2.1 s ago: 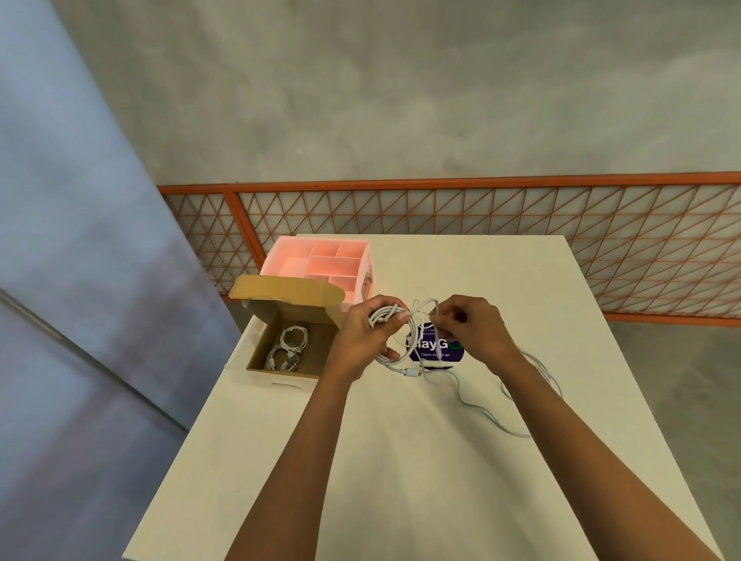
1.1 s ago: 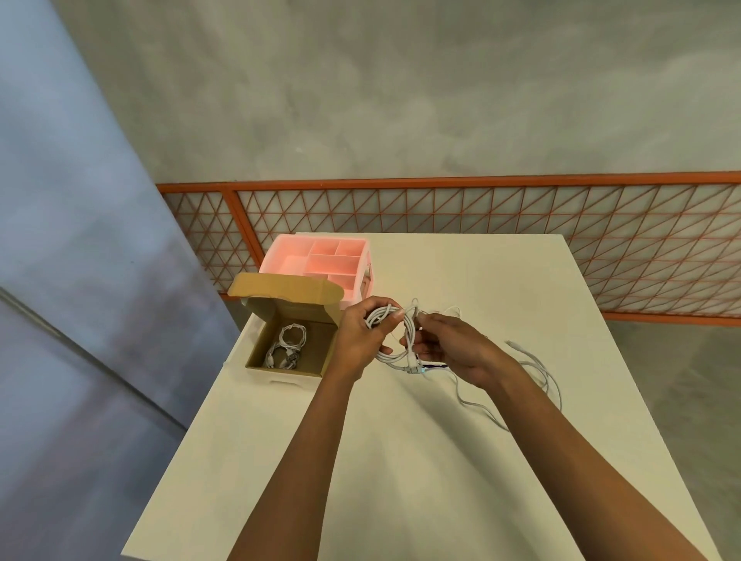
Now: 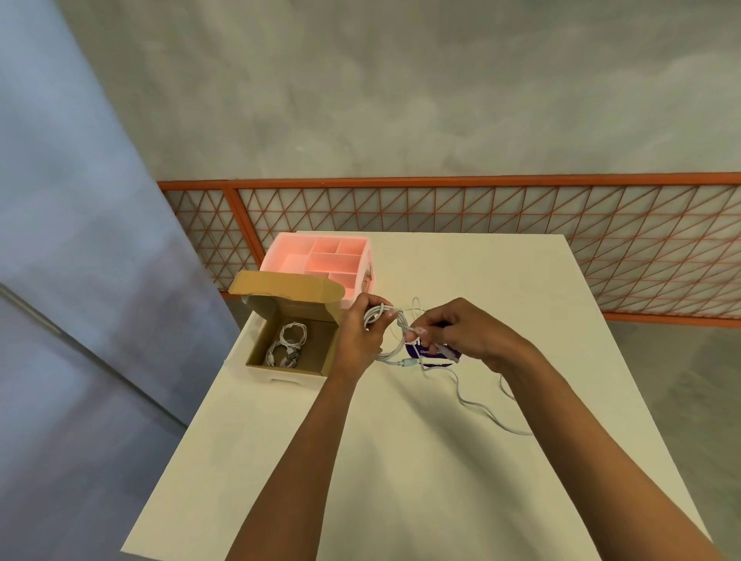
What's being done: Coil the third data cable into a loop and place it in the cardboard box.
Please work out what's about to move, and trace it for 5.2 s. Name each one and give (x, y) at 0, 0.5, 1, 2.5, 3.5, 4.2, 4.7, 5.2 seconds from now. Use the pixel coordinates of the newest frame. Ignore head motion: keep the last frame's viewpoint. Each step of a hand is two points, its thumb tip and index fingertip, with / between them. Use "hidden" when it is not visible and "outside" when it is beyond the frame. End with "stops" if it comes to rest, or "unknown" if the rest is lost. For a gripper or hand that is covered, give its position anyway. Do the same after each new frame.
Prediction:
thick white data cable: (393, 333) (393, 333) (399, 330) (403, 321) (400, 323) (405, 324) (411, 321) (405, 312)
left hand: (394, 311)/(386, 310) (396, 312)/(388, 308) (410, 325)/(413, 309) (418, 308)/(418, 298) (417, 321)/(412, 305) (413, 310)/(407, 306) (422, 303)/(417, 298) (416, 294)/(410, 288)
right hand: (417, 330)/(406, 339) (429, 323)/(422, 332) (431, 302)/(435, 315) (422, 320)/(415, 315) (414, 327)/(407, 323) (411, 341)/(426, 323) (442, 341)/(434, 332) (427, 320)/(425, 311)

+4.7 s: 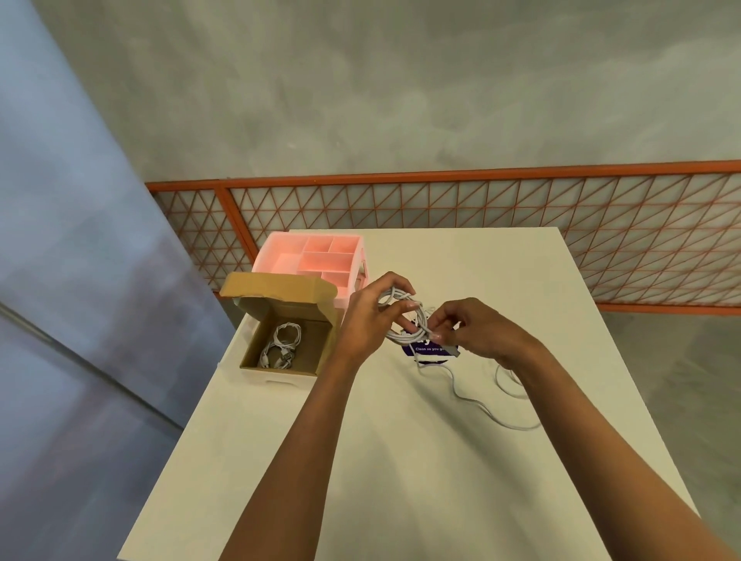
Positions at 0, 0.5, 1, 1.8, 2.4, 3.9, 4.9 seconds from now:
thick white data cable: (404, 319) (397, 310) (399, 305) (408, 309) (412, 309) (398, 313) (317, 358)
left hand: (414, 301)/(410, 296) (408, 292)/(402, 286) (410, 298)/(396, 286) (400, 298)/(411, 305) (406, 312)/(412, 305) (387, 314)/(398, 316) (295, 354)/(295, 346)
right hand: (435, 338)/(427, 330) (419, 318)/(418, 309) (418, 312)/(423, 308) (414, 327)/(419, 318) (418, 320)/(424, 318) (417, 310)/(411, 310) (331, 352)/(329, 355)

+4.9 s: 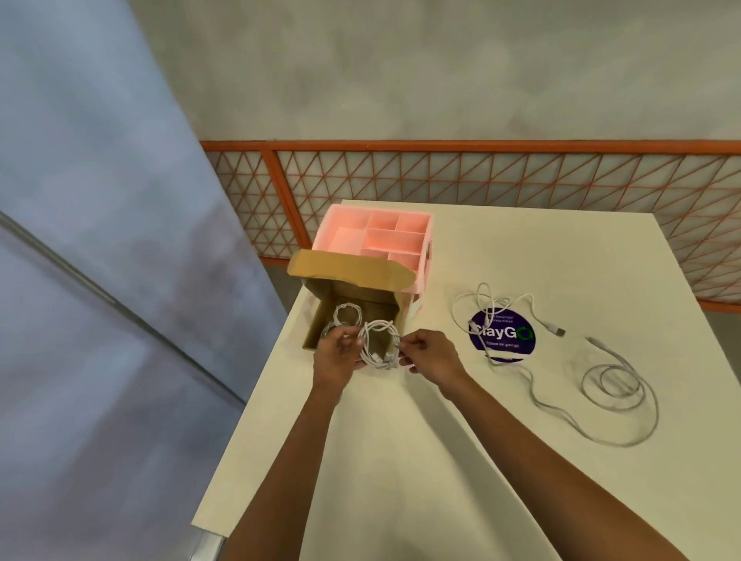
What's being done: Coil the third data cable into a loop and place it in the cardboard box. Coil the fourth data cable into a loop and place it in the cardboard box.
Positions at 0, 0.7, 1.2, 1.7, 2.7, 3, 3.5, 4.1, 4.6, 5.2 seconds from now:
thick white data cable: (380, 345) (362, 341) stops
thin white USB cable: (492, 311) (492, 311) (492, 311) (492, 311) (501, 324) (491, 321) (514, 301) (528, 280) (523, 296) (540, 278)
left hand: (363, 341)/(362, 332) (349, 335)/(347, 332) (345, 324)/(344, 325) (456, 334)/(458, 337) (490, 322)/(501, 315) (480, 355)/(479, 344) (505, 317)/(507, 324) (498, 292)/(472, 268) (488, 278)/(502, 298) (541, 313)/(577, 352)
right hand: (403, 343)/(399, 346) (375, 334)/(380, 344) (370, 330)/(373, 346) (485, 354)/(485, 364) (517, 338)/(523, 334) (506, 325)/(498, 330) (534, 243)/(518, 249) (550, 231)/(525, 247) (565, 230)/(545, 250) (591, 180)/(567, 197)

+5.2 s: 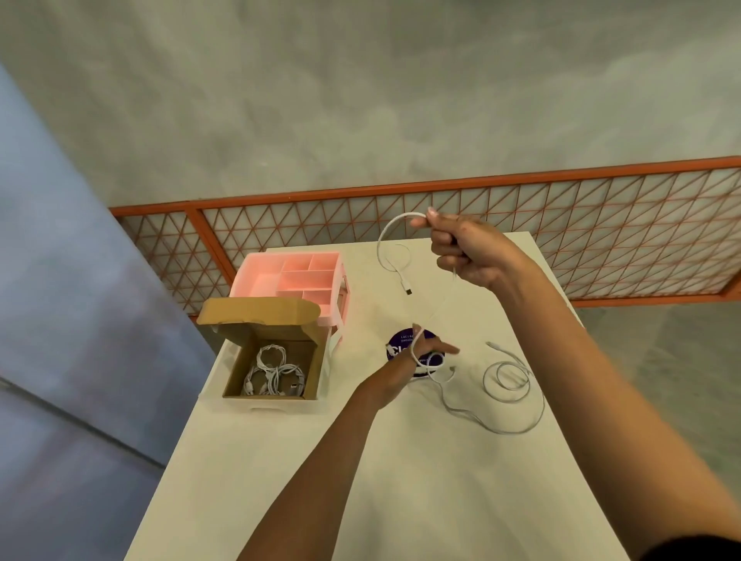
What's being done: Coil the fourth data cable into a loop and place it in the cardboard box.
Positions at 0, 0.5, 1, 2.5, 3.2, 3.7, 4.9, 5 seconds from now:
thin white USB cable: (434, 295) (424, 322) (425, 351) (404, 351) (403, 352) (403, 351) (394, 352) (392, 356)
left hand: (422, 323)/(460, 353) (392, 320)/(388, 329) (396, 309)/(394, 310) (361, 300)/(385, 303) (373, 296)/(378, 320) (374, 298)/(383, 317) (373, 300)/(397, 292) (372, 300)/(397, 289)
right hand: (427, 210)/(411, 225) (463, 271)/(450, 281) (401, 326)/(400, 350) (383, 313)/(397, 336) (385, 289)/(391, 321) (380, 292)/(394, 316) (405, 303)/(399, 322) (399, 311)/(394, 332)

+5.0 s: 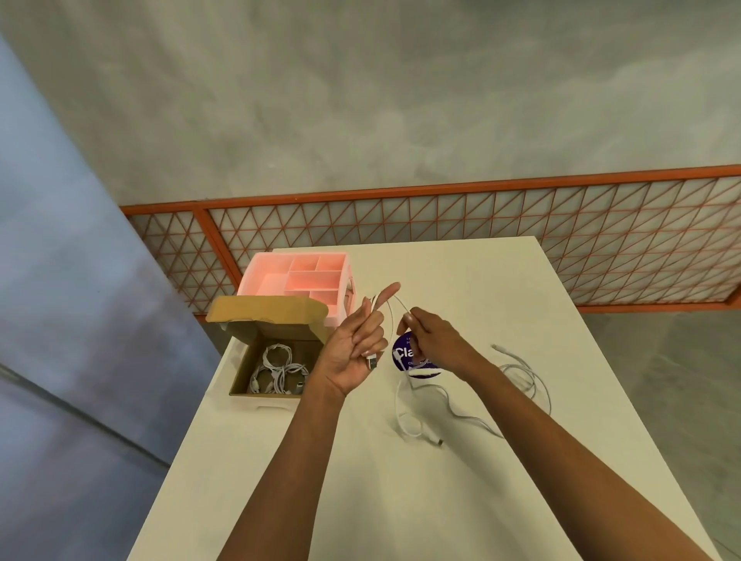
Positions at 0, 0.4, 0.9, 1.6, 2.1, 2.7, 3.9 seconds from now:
thin white USB cable: (399, 356) (394, 356) (388, 348) (399, 331) (385, 325) (379, 320) (377, 342)
left hand: (382, 300)/(405, 290) (363, 296)/(372, 283) (380, 323)/(389, 312) (378, 327)/(408, 326) (351, 309)/(379, 297) (360, 314)/(382, 307) (368, 304)/(373, 287)
right hand: (407, 312)/(401, 333) (390, 362)/(388, 378) (388, 325)/(413, 345) (417, 296)/(424, 319) (432, 357)/(422, 345) (464, 332)/(452, 338) (391, 364)/(394, 391)

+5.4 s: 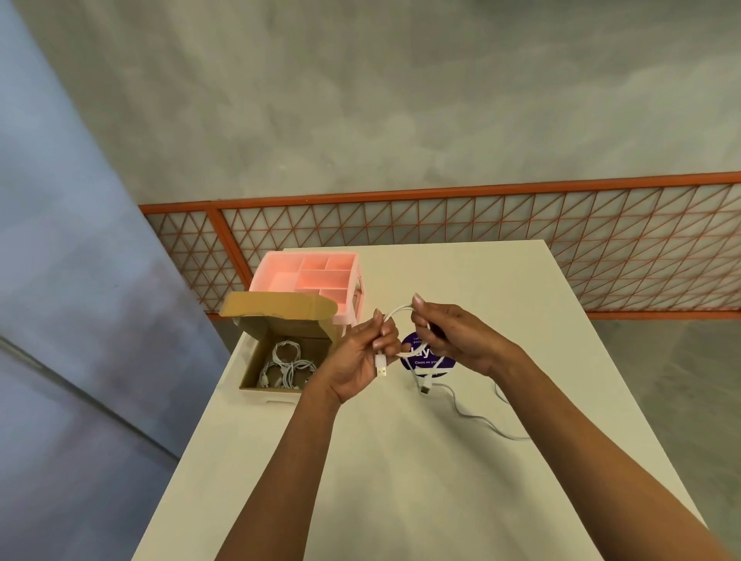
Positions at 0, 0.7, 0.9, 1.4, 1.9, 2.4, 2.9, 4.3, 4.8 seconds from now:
thin white USB cable: (399, 337) (406, 328) (409, 327) (403, 323) (409, 325) (408, 334) (402, 331) (400, 340) (403, 345)
left hand: (383, 313)/(390, 335) (386, 306)/(388, 331) (393, 301)/(392, 328) (381, 298)/(378, 324) (392, 305)/(385, 331) (392, 313)/(394, 336) (383, 309)/(386, 333) (385, 320)/(391, 339) (389, 323)/(396, 346)
right hand: (413, 296)/(425, 327) (420, 300)/(415, 325) (419, 294)/(428, 319) (427, 314)/(420, 325) (424, 297)/(418, 294) (413, 318)/(405, 328) (418, 343)/(424, 333) (411, 313)/(397, 319) (414, 310)/(404, 316)

